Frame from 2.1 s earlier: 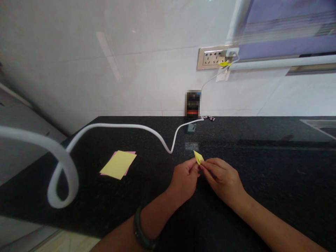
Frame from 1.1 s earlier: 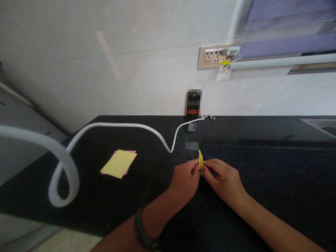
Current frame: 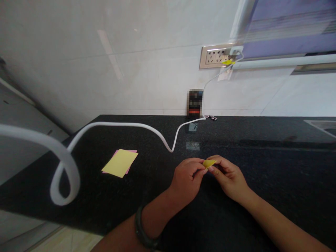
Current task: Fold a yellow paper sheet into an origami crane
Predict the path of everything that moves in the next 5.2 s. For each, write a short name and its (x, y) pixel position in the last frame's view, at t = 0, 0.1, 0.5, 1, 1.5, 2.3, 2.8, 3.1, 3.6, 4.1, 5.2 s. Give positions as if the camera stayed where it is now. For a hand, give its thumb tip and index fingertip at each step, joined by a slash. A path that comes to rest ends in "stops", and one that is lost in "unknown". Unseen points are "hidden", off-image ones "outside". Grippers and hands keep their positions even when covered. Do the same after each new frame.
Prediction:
folded yellow origami paper: (209, 163) (209, 163) (208, 163) (205, 165) (204, 167) (202, 166) (204, 168) (204, 168) (204, 168) (203, 168) (198, 164)
left hand: (205, 170)/(209, 171) (205, 170)/(209, 171) (204, 168)/(207, 168) (200, 167)/(202, 166) (205, 168)/(207, 165) (203, 167)/(203, 173) (204, 166)/(205, 172) (204, 166)/(205, 173) (208, 167)/(208, 174) (205, 165)/(206, 174) (200, 160)/(201, 169)
right hand: (210, 168)/(206, 166) (210, 168)/(206, 166) (209, 167)/(205, 163) (208, 168)/(207, 166) (207, 169)/(206, 168) (205, 169)/(204, 169) (207, 170)/(206, 171) (207, 170)/(206, 170) (207, 169)/(203, 161) (207, 169)/(203, 156) (204, 170)/(203, 177)

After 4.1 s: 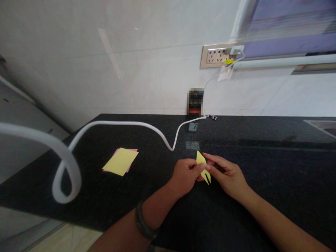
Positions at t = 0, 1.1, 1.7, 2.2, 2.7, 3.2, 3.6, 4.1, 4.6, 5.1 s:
folded yellow origami paper: (203, 167) (198, 163) (197, 162) (193, 157) (199, 160) (200, 161) (203, 164) (206, 164) (207, 164) (209, 165)
left hand: (205, 164)/(206, 172) (200, 158)/(200, 167) (198, 157)/(200, 165) (197, 156)/(198, 156) (202, 162)/(202, 162) (202, 163)/(203, 163) (206, 168)/(202, 170) (204, 166)/(207, 169) (206, 167)/(211, 167) (206, 167)/(209, 169)
right hand: (207, 167)/(203, 155) (204, 169)/(203, 176) (204, 176)/(204, 177) (205, 168)/(205, 168) (209, 166)/(207, 164) (211, 162)/(210, 168) (208, 166)/(208, 161) (209, 168)/(207, 165) (211, 166)/(209, 166) (213, 165)/(210, 168)

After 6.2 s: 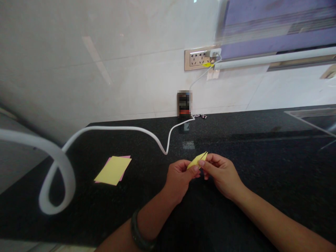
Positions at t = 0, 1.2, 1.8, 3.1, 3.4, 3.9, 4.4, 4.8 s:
folded yellow origami paper: (197, 161) (202, 165) (198, 159) (196, 179) stops
left hand: (199, 166)/(199, 169) (203, 169)/(203, 173) (191, 160)/(192, 164) (192, 180)/(197, 177) (190, 178)/(197, 180) (192, 179)/(195, 178) (193, 176)/(193, 176) (192, 173)/(189, 175)
right hand: (200, 163)/(199, 164) (211, 151)/(208, 158) (209, 154)/(208, 160) (195, 169)/(193, 172) (202, 181)/(194, 181) (201, 185)/(194, 180) (199, 178)/(196, 180) (197, 171)/(199, 176)

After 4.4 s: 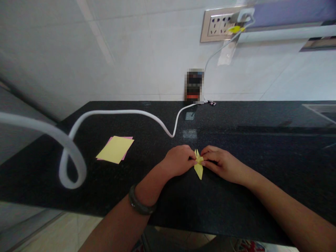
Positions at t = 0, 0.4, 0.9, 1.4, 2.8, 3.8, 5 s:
folded yellow origami paper: (198, 165) (199, 164) (199, 165) (199, 165) (199, 167) (203, 157) (206, 151)
left hand: (198, 162)/(196, 162) (196, 159)/(192, 161) (196, 158)/(192, 160) (196, 158)/(195, 159) (197, 160)/(198, 160) (201, 156)/(200, 155) (201, 146)/(204, 152)
right hand: (203, 163)/(200, 165) (201, 157)/(202, 162) (202, 157)/(204, 162) (202, 158)/(207, 165) (202, 172)/(198, 157) (205, 155)/(204, 142) (206, 157)/(201, 151)

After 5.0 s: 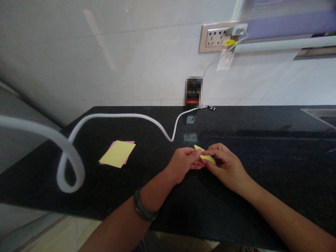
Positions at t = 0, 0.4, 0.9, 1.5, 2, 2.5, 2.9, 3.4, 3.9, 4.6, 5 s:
folded yellow origami paper: (205, 155) (204, 163) (201, 172) (200, 173) (200, 172) (200, 170) (202, 166) (199, 162) (198, 161) stops
left hand: (201, 151)/(204, 157) (202, 155)/(203, 159) (198, 164)/(200, 161) (193, 168)/(201, 171) (196, 176)/(201, 170) (201, 180)/(200, 170) (199, 171)/(200, 171) (198, 164)/(197, 168) (198, 163)/(193, 166) (198, 160)/(193, 162) (198, 160)/(192, 161)
right hand: (206, 161)/(201, 156) (207, 157)/(203, 150) (202, 164)/(201, 164) (206, 169)/(197, 171) (206, 175)/(197, 172) (206, 172)/(201, 173) (207, 170)/(201, 170) (205, 166)/(200, 166) (203, 163)/(203, 166) (202, 159)/(204, 163) (201, 160)/(204, 163)

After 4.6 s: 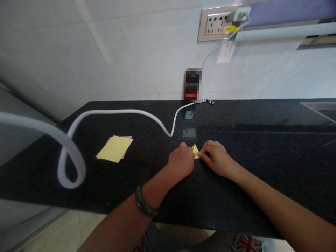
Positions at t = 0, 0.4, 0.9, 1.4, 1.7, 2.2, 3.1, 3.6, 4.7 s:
folded yellow origami paper: (196, 152) (195, 153) (195, 153) (196, 149) (200, 143) (200, 143) (206, 155) (206, 150) (206, 145)
left hand: (196, 154)/(191, 156) (196, 154)/(190, 155) (196, 154)/(189, 153) (197, 156)/(193, 153) (201, 149)/(203, 151) (200, 148)/(200, 160) (205, 154)/(204, 161) (204, 150)/(204, 156) (205, 153)/(204, 150)
right hand: (199, 154)/(202, 157) (199, 154)/(202, 157) (199, 154)/(200, 153) (201, 149)/(200, 152) (205, 144)/(205, 146) (203, 151)/(204, 154) (206, 148)/(209, 158) (211, 142)/(208, 150) (207, 151)/(209, 152)

